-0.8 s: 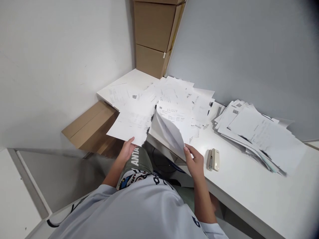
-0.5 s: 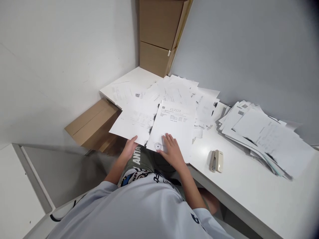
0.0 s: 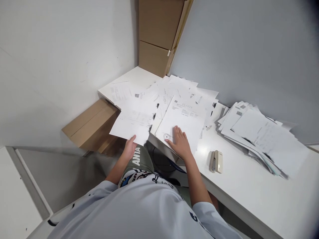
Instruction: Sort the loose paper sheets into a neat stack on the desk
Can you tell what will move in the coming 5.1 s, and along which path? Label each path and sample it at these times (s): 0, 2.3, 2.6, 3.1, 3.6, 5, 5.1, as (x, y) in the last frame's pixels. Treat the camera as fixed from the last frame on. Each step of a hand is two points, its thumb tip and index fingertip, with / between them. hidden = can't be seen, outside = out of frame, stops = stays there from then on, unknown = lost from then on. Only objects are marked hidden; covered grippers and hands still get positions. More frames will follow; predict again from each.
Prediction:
white printed sheets with QR code and table: (134, 120) (143, 113) (166, 127) (181, 131) (185, 150) (240, 205) (239, 205)
white printed sheet with round stamp: (182, 124) (192, 112) stops
left hand: (136, 135)/(137, 130) (129, 127)/(125, 121) (135, 129)/(131, 121) (163, 112)/(161, 111) (165, 127)/(162, 126) (220, 170)/(228, 160) (221, 170)/(231, 162)
right hand: (167, 138)/(175, 127) (185, 125)/(184, 119) (208, 130)/(215, 116) (212, 151)/(208, 147) (223, 174)/(218, 167) outside/(283, 229) outside/(284, 229)

